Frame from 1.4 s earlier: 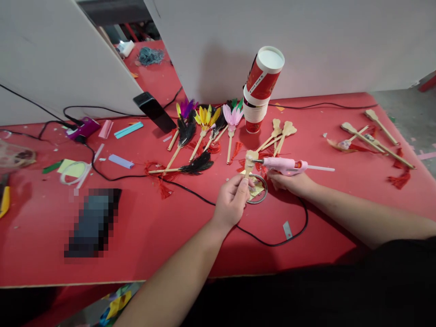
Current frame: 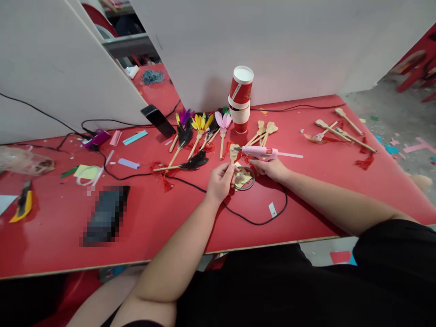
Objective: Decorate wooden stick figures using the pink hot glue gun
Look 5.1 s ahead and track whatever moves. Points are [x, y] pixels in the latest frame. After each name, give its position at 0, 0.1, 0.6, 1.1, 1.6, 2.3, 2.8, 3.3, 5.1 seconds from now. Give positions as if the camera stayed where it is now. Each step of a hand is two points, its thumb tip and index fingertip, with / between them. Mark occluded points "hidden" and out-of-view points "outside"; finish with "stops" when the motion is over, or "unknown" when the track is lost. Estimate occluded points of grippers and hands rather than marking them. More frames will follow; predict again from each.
pink hot glue gun: [260, 152] [260, 152] [253, 150] [269, 161] [265, 158] [266, 168] [277, 165] [275, 165] [270, 170]
wooden stick figure with red tassel: [232, 161] [233, 162] [229, 160] [238, 178] [238, 170] [241, 169] [255, 163] [252, 164] [248, 170]
left hand: [237, 164]/[238, 173] [237, 164]/[238, 173] [232, 165]/[236, 173] [236, 183]/[245, 185] [241, 178]/[243, 175] [245, 176]/[247, 176] [270, 208]/[270, 205] [270, 303]/[266, 285] unknown
right hand: [246, 161]/[257, 168] [246, 162]/[257, 167] [240, 159]/[253, 169] [253, 167]/[255, 169] [251, 165]/[262, 174] [245, 181]/[256, 174] [249, 179]/[264, 168] [248, 181]/[262, 168] [246, 183]/[258, 175]

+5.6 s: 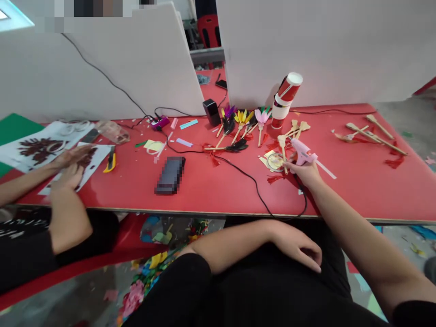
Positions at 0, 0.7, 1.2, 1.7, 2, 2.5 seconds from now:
pink hot glue gun: [302, 152] [303, 152] [299, 154] [315, 157] [309, 157] [302, 159]
left hand: [316, 266]/[312, 264] [279, 159]/[276, 160] [281, 157]/[280, 160] [280, 160]/[275, 166] [280, 159]/[279, 166] [284, 159]/[280, 167]
right hand: [280, 162]/[290, 158] [281, 161]/[290, 158] [278, 159]/[287, 163] [304, 159]/[301, 167] [299, 160]/[301, 171] [290, 164]/[296, 173]

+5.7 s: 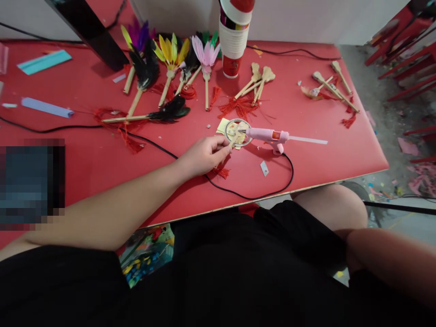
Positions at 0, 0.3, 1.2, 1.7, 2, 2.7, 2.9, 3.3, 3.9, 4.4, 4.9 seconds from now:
pink hot glue gun: [268, 136] [268, 136] [279, 130] [278, 140] [276, 142] [286, 135] [279, 144] stops
wooden stick figure with red tassel: [234, 144] [234, 140] [242, 122] [247, 132] [246, 130] [242, 131] [244, 133] [244, 133] [245, 135] stops
left hand: [234, 150]/[229, 155] [232, 149]/[229, 153] [244, 136]/[244, 143] [250, 140]/[247, 150] [249, 138]/[244, 153] [244, 142]/[242, 153] [243, 144]/[244, 154] [244, 144]/[244, 154] [242, 145]/[243, 155] stops

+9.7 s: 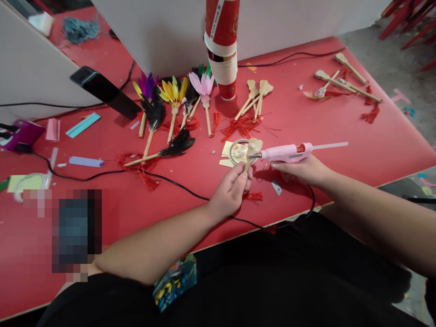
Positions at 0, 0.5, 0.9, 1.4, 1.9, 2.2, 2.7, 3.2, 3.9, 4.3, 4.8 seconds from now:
pink hot glue gun: [285, 153] [292, 144] [287, 150] [293, 147] [303, 143] [295, 148] [296, 148] [297, 148] [303, 147] [296, 149] [296, 149]
right hand: [267, 166]/[277, 168] [276, 157]/[287, 162] [271, 166]/[277, 167] [275, 158]/[288, 164] [278, 155]/[293, 164] [275, 159]/[285, 163] [276, 160]/[284, 163] [278, 160]/[287, 164] [280, 159]/[283, 154] [276, 161]/[277, 155] [278, 160]/[277, 156]

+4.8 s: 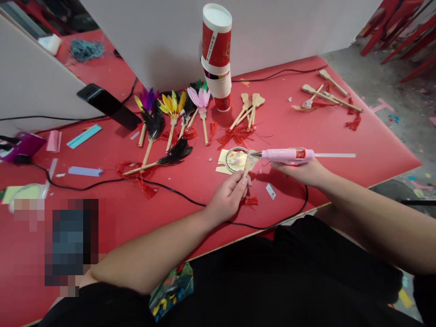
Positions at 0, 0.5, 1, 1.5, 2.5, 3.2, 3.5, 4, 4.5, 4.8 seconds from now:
right hand: [270, 165]/[270, 162] [271, 166]/[270, 162] [271, 165]/[272, 162] [269, 166]/[274, 166] [272, 166]/[280, 166] stops

